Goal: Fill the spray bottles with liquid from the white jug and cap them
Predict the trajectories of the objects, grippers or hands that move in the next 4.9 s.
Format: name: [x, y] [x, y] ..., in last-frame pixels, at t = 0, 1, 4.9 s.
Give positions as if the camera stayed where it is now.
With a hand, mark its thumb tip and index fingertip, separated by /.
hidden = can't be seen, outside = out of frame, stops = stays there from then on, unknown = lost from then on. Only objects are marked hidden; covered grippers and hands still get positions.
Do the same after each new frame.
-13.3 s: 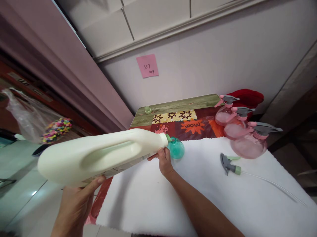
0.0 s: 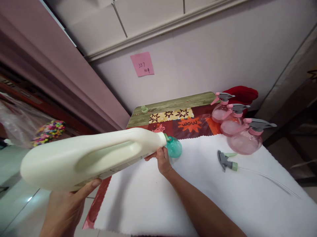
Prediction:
left hand: [100, 174]/[96, 164] [99, 175]/[95, 164] [101, 172]/[94, 157]

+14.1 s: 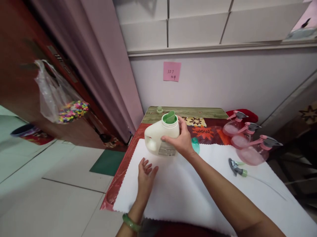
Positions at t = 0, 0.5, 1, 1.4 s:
white plastic jug with green spout: [161, 137] [149, 140] stops
left hand: [156, 164]/[144, 157] [145, 169]/[129, 159] [153, 165]/[135, 153] [152, 165]/[137, 155]
right hand: [162, 137]/[175, 118] [148, 141]/[156, 124] [194, 153]/[195, 145] [245, 174]/[240, 168]

